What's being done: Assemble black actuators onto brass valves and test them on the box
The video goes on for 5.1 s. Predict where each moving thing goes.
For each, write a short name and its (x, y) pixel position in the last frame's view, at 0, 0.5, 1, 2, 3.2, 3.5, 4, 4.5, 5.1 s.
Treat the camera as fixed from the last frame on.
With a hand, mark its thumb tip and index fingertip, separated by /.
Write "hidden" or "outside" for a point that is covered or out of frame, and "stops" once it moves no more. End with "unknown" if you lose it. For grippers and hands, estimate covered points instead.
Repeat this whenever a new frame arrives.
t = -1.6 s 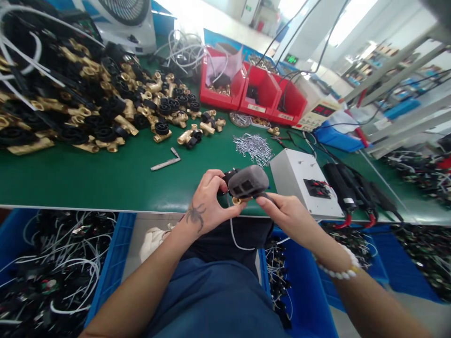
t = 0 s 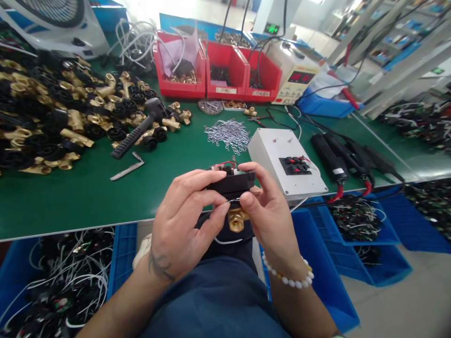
black actuator with brass valve: (232, 190) (221, 190) (214, 194) (213, 200) (213, 196) (211, 194) (211, 193) (209, 192) (203, 192)
left hand: (223, 201)/(226, 205) (218, 187)/(215, 173) (199, 179)/(212, 178) (208, 203)/(202, 180) (191, 179)/(211, 178) (189, 179)/(210, 177) (187, 179)/(208, 178) (190, 179)/(207, 175) (189, 182)/(213, 188)
right hand: (234, 191)/(235, 168) (228, 190)/(227, 164) (268, 138)/(268, 135) (274, 124)/(275, 137) (276, 125)/(275, 138) (272, 121)/(275, 138) (276, 124)/(275, 138) (276, 124)/(275, 138) (278, 115)/(276, 138)

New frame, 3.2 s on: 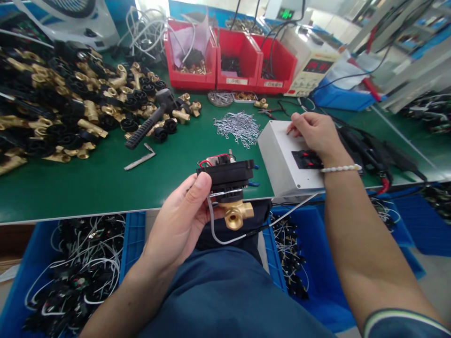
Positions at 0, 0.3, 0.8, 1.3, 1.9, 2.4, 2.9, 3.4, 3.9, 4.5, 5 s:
black actuator with brass valve: (228, 185) (226, 183) (225, 182) (224, 181) (218, 181) (212, 184) (210, 183) (190, 194) (179, 191) stops
left hand: (208, 167)/(225, 168) (205, 167)/(223, 168) (204, 167)/(222, 168) (206, 167)/(221, 165) (204, 170)/(229, 177) (194, 168)/(224, 177) (187, 173)/(222, 175) (194, 175)/(215, 187) (178, 181)/(205, 177) (179, 179)/(217, 170) (184, 171)/(212, 181)
right hand: (290, 116)/(288, 131) (287, 113)/(288, 131) (290, 116)/(288, 131) (290, 116)/(288, 130) (294, 106)/(289, 131) (292, 112)/(286, 128) (288, 124)/(287, 129) (286, 126)/(286, 128) (285, 126)/(285, 126) (283, 125)/(286, 126) (280, 130)/(284, 128)

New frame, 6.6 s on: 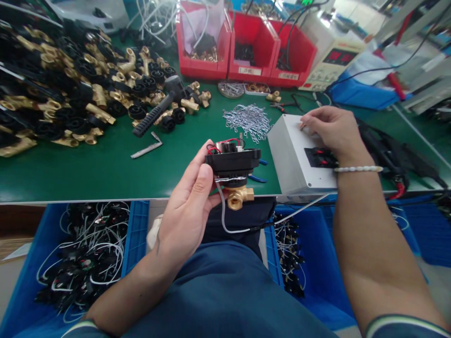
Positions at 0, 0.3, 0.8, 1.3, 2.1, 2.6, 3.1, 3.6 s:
black actuator with brass valve: (233, 169) (235, 169) (243, 173) (245, 172) (242, 170) (235, 176) (218, 175) (219, 173)
left hand: (212, 162)/(213, 141) (216, 164)/(214, 143) (229, 166)/(221, 147) (232, 166)/(227, 150) (226, 164)/(228, 154) (239, 197)/(217, 153) (230, 191)/(206, 154) (221, 191)/(210, 162)
right hand: (302, 120)/(303, 123) (302, 121)/(302, 122) (301, 121)/(301, 121) (301, 121)/(300, 121) (300, 121)/(302, 122) (372, 102)/(379, 97) (353, 182)/(351, 191) (405, 192)/(408, 199)

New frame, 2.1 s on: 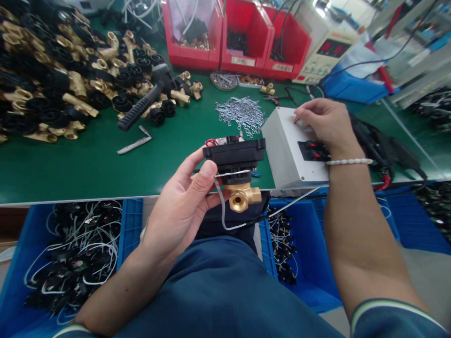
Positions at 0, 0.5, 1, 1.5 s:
black actuator with brass valve: (235, 163) (227, 170) (211, 170) (212, 168)
black electric screwdriver: hidden (352, 142) (352, 142) (361, 147)
left hand: (217, 156)/(220, 147) (231, 192)/(208, 145) (223, 186)/(197, 147) (214, 186)/(202, 156)
right hand: (294, 113)/(296, 114) (365, 93)/(371, 88) (344, 174)/(341, 183) (391, 183)/(394, 189)

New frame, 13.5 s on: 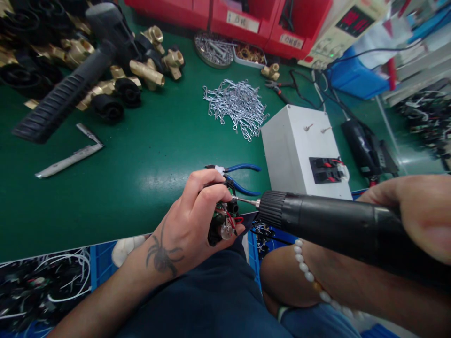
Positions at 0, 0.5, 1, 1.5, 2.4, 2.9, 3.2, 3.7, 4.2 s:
black actuator with brass valve: (224, 218) (223, 219) (188, 172) (189, 190) (247, 290) (232, 263) (232, 283) (243, 314) (235, 283)
black electric screwdriver: hidden hidden outside (413, 152) hidden hidden hidden hidden hidden
left hand: (233, 216)/(232, 199) (233, 219)/(230, 201) (202, 190)/(170, 141) (196, 190)/(184, 169) unknown

